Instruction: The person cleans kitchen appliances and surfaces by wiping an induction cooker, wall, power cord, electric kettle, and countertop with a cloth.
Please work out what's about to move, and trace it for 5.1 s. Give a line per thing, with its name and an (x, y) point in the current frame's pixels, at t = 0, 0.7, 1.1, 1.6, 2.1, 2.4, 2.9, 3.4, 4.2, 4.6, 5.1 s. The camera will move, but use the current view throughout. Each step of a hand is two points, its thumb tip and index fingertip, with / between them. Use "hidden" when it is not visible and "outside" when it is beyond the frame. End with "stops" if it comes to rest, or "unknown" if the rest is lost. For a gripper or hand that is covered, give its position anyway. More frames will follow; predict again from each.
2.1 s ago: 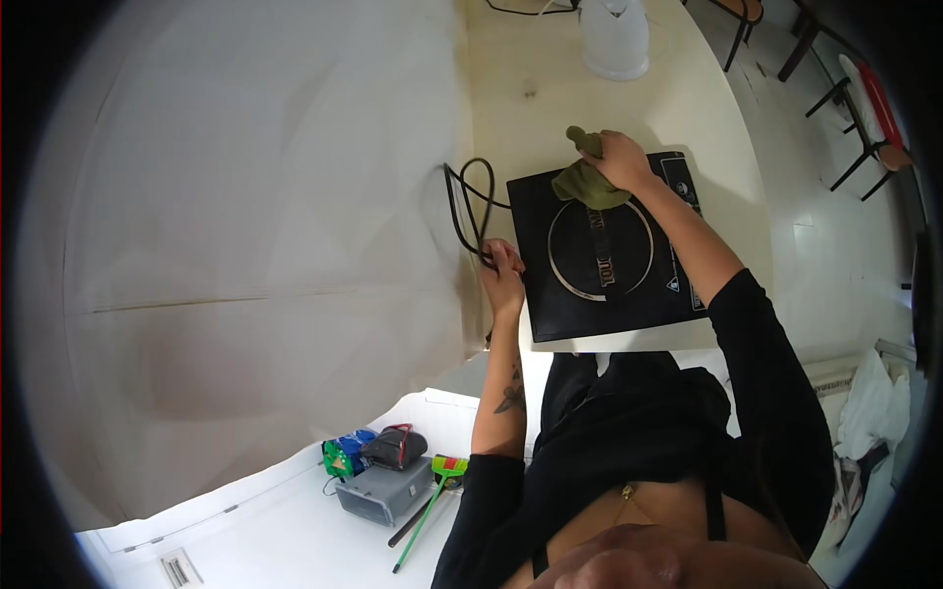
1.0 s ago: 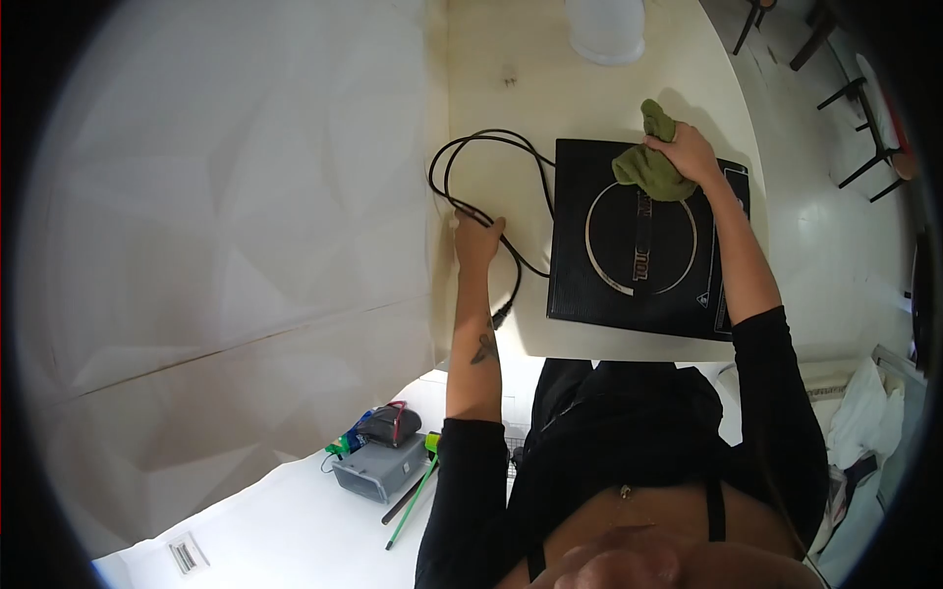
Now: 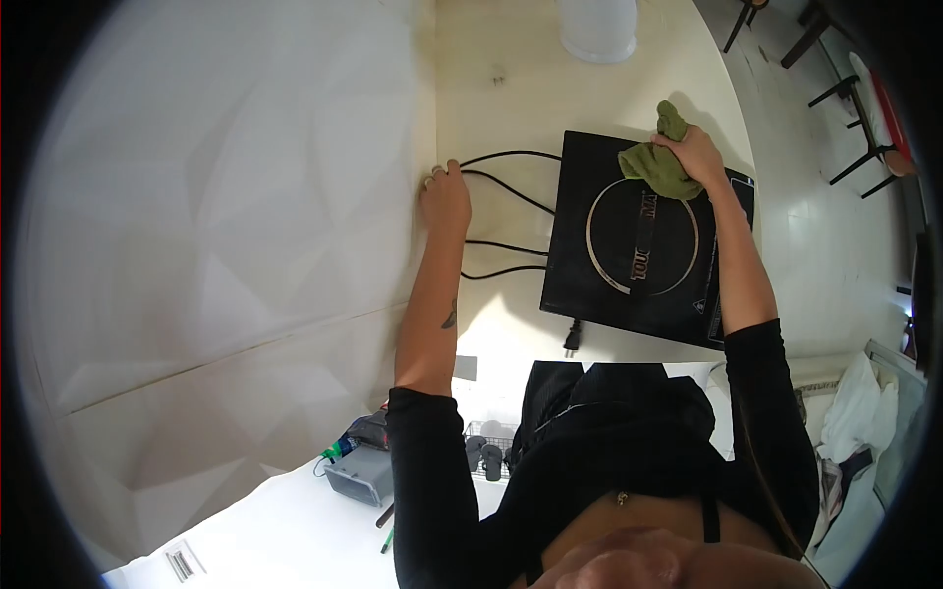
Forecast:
green cleaning cloth: (657, 163) (650, 152) (648, 135) (634, 136) (604, 296) (605, 370) (575, 400) (712, 399) (547, 396) (622, 371) (587, 366)
black induction cooker: (647, 239) (648, 234) (637, 216) (656, 229) (673, 260) stops
black cooker power cord: (494, 206) (503, 277) (525, 315) (500, 366) (484, 364) (496, 345) (498, 354) (541, 384) (514, 322) (504, 330) (517, 309)
left hand: (452, 190)/(451, 167) (486, 277)/(495, 280) (503, 281)/(513, 302) (508, 398)/(500, 379) (489, 373)/(464, 331) (437, 313)/(430, 267) (421, 320)/(435, 278) (463, 334)/(479, 322) (499, 361)/(499, 333) (465, 316)/(476, 319) (521, 289)/(516, 299)
right hand: (649, 138)/(677, 144) (637, 132)/(666, 139) (644, 117)/(660, 122) (629, 123)/(648, 113) (588, 281)/(571, 241) (603, 359)/(601, 333) (592, 342)/(558, 358) (729, 372)/(733, 344) (530, 389)/(531, 364) (604, 365)/(600, 330) (560, 378)/(562, 315)

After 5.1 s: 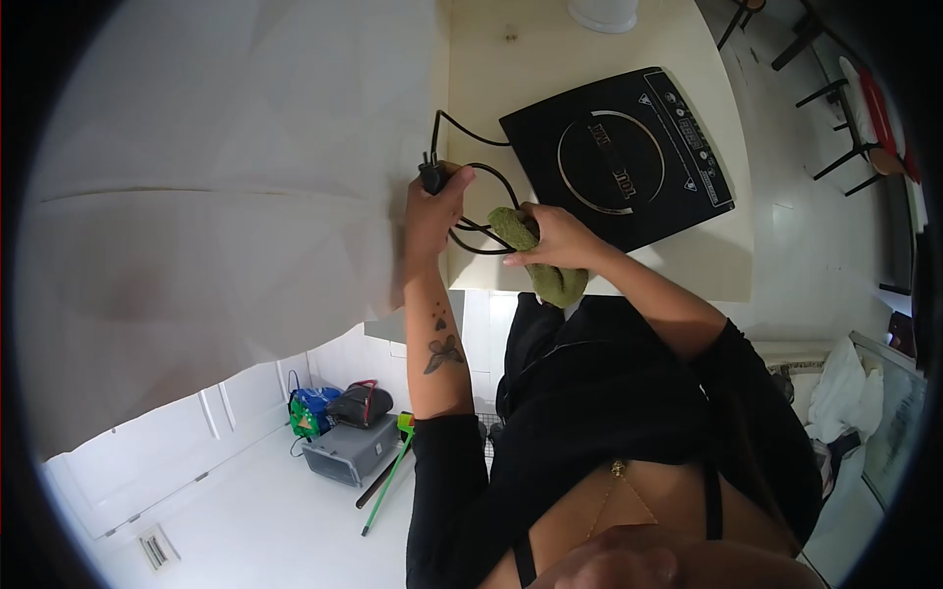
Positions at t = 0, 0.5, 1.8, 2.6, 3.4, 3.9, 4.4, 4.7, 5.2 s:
green cleaning cloth: (541, 265) (686, 180) (544, 300) (688, 183) (654, 166) (654, 166) (653, 168) (659, 161) (525, 138)
black induction cooker: (617, 162) (617, 162) (617, 162) (601, 152) (562, 132) (559, 127) (560, 127) (570, 132) (570, 132)
black cooker power cord: (469, 199) (480, 211) (478, 214) (473, 147) (447, 122) (440, 135) stops
left hand: (468, 169)/(465, 183) (452, 197)/(450, 211) (505, 260)/(451, 236) (495, 172)/(451, 158) (444, 136)/(437, 126) (423, 154)/(436, 150) (437, 162)/(453, 162) (440, 169)/(442, 169) (445, 179)/(440, 170)
right hand: (512, 271)/(516, 221) (668, 163)/(671, 162) (513, 250)/(519, 218) (695, 186)/(694, 175) (669, 170)/(667, 156) (668, 166)/(666, 153) (667, 168)/(665, 157) (679, 157)/(678, 139) (522, 170)/(499, 147)

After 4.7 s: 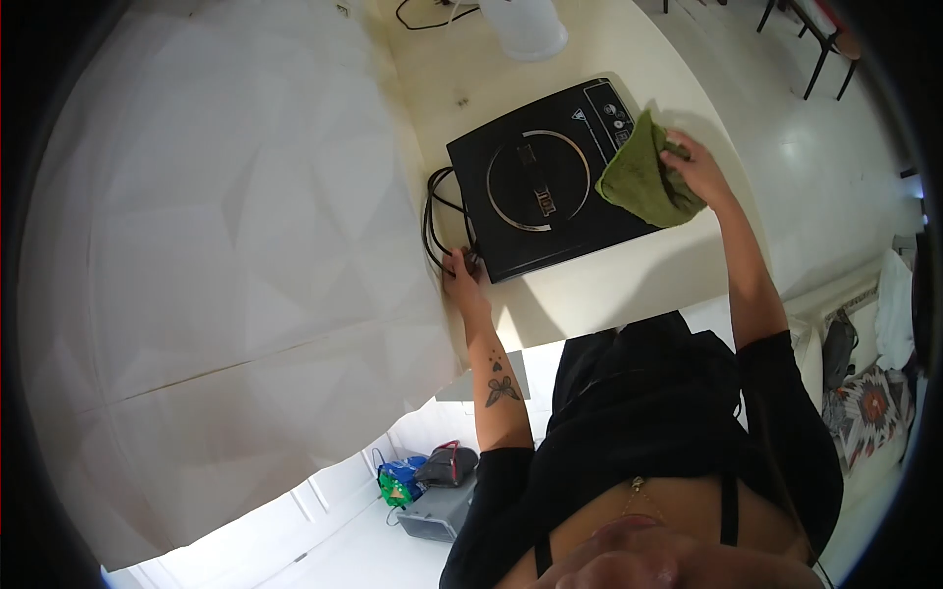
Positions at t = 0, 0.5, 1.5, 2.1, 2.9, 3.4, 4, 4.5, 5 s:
green cleaning cloth: (645, 175) (518, 202) (530, 153) (525, 158) (606, 199) (526, 251) (547, 256) (668, 220) (614, 145)
left hand: (454, 252)/(457, 249) (461, 260)/(455, 251) (470, 272)/(465, 263) (504, 268)/(469, 253) (516, 271)/(480, 252) (526, 175)/(502, 151) unknown
right hand: (662, 164)/(656, 146) (525, 233)/(497, 218) (515, 157)/(498, 138) (514, 184)/(482, 161) (599, 234)/(570, 205) (515, 294)/(498, 281) (540, 294)/(522, 281) (669, 226)/(656, 205) (593, 112)/(575, 86)

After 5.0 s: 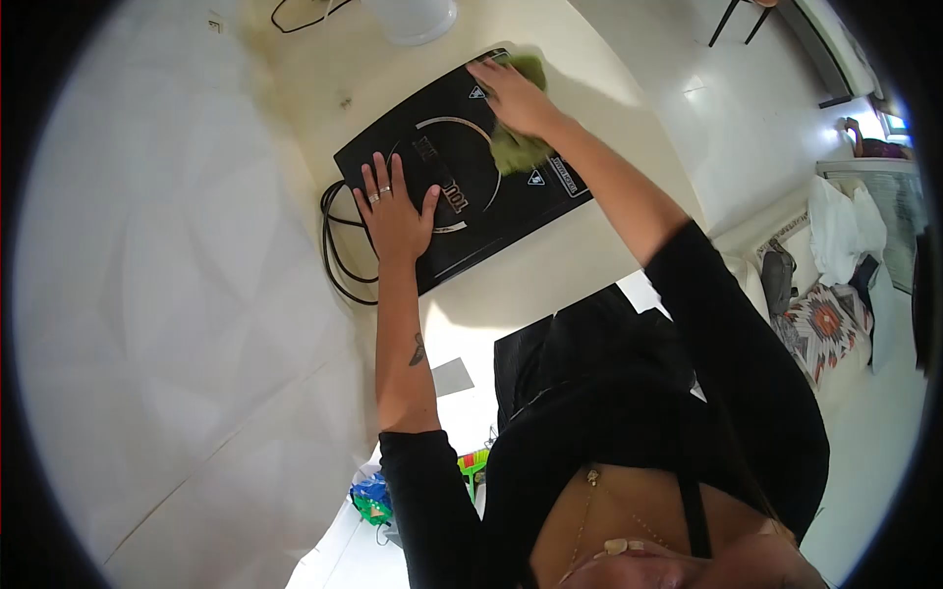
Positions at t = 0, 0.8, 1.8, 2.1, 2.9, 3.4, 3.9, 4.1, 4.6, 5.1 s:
green cleaning cloth: (520, 125) (697, 206) (576, 96) (584, 105) (419, 33) (354, 99) outside (513, 21) outside outside
white electric kettle: (413, 19) (413, 19) (413, 19) (413, 19) (413, 19) (413, 19) (413, 19) (413, 19) outside outside
left hand: (436, 187)/(396, 155) (437, 190)/(400, 159) (584, 162)/(535, 120) (582, 157)/(528, 118) (518, 110)/(472, 132) (507, 114)/(466, 139) (500, 123)/(471, 140) (462, 39)/(429, 58) outside outside
right hand: (492, 91)/(468, 65) (698, 192)/(692, 171) (601, 124)/(589, 123) (603, 129)/(583, 122) (427, 31)/(405, 36) (392, 109)/(384, 122) outside (559, 29)/(554, 33) outside outside

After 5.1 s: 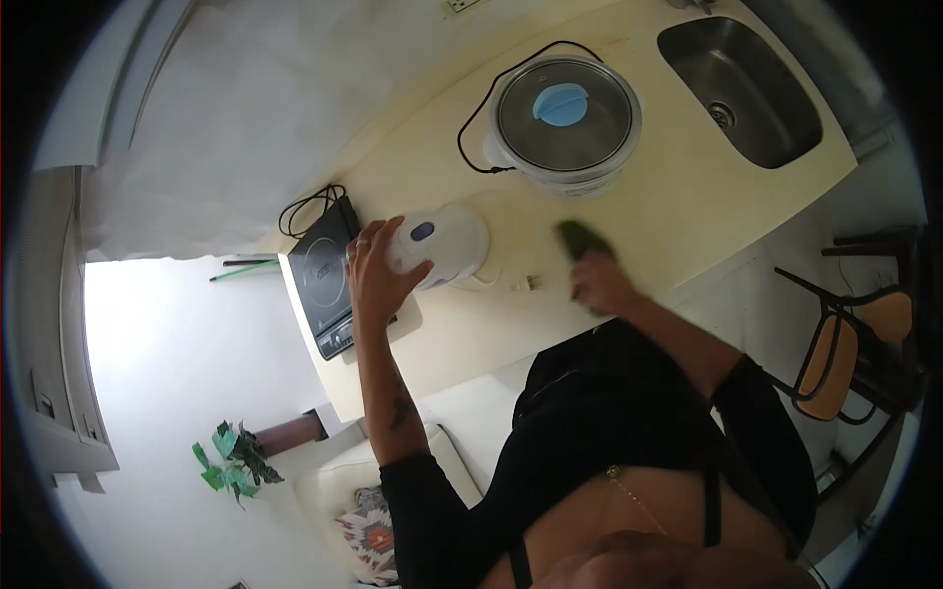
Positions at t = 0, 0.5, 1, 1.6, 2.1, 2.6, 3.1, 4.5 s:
green cleaning cloth: (585, 253) (560, 259) (498, 229) (462, 240) (459, 269) (461, 289) (463, 305) (426, 296)
white electric kettle: (439, 246) (427, 236) (426, 239) (419, 274) (412, 271) (416, 269) (416, 268) (409, 337)
white kettle power cord: (501, 284) (501, 284) (429, 324) (356, 401) (360, 264) (360, 262) (361, 258) (354, 321)
left hand: (424, 266)/(399, 218) (426, 291)/(415, 282) (458, 333)/(450, 334) (360, 413)/(375, 418) (368, 273)/(373, 252) (366, 272)/(374, 251) (367, 269)/(374, 250) (364, 340)/(369, 325)
right hand: (585, 294)/(583, 296) (539, 231)/(521, 199) (462, 216)/(447, 200) (434, 241)/(415, 235) (444, 285)/(448, 255) (442, 311)/(451, 278) (446, 320)/(447, 298) (423, 304)/(415, 278)

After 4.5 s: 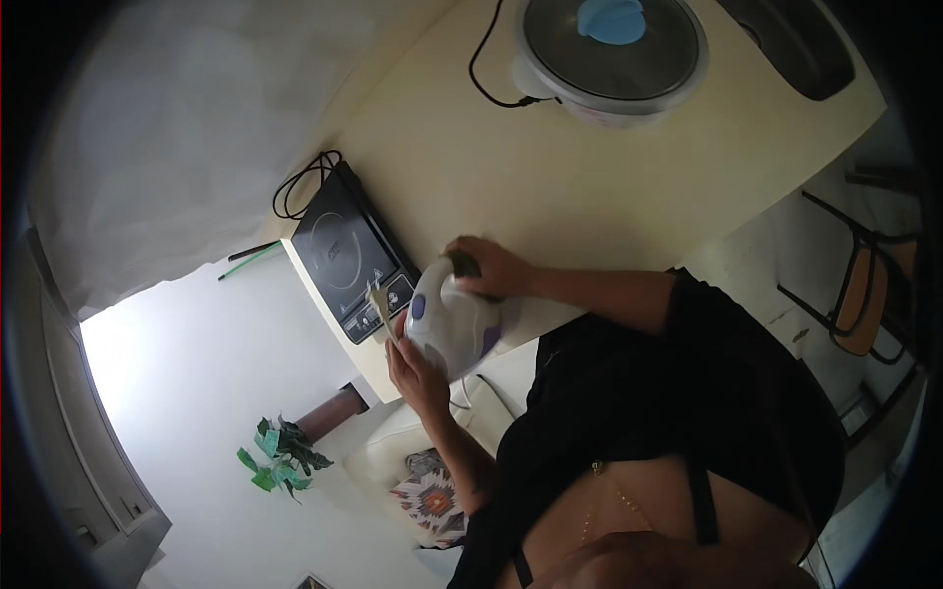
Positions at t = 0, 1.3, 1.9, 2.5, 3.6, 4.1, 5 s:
green cleaning cloth: (464, 265) (502, 184) (463, 71) (838, 71) (638, 263) (539, 240) (454, 256)
white kettle power cord: (387, 321) (371, 335) (374, 327) (388, 331) (557, 248) (520, 279) (407, 302)
left hand: (403, 337)/(404, 314) (393, 350)/(401, 331) (395, 350)/(402, 332) (395, 353)/(396, 334) (575, 257)/(574, 247) (540, 294)/(502, 286) (398, 302)/(406, 281)
right hand: (462, 275)/(448, 246) (503, 230)/(488, 223) (439, 108)/(435, 86) (835, 70)/(826, 51) (597, 250)/(585, 239) (492, 225)/(489, 217) (439, 284)/(436, 275)

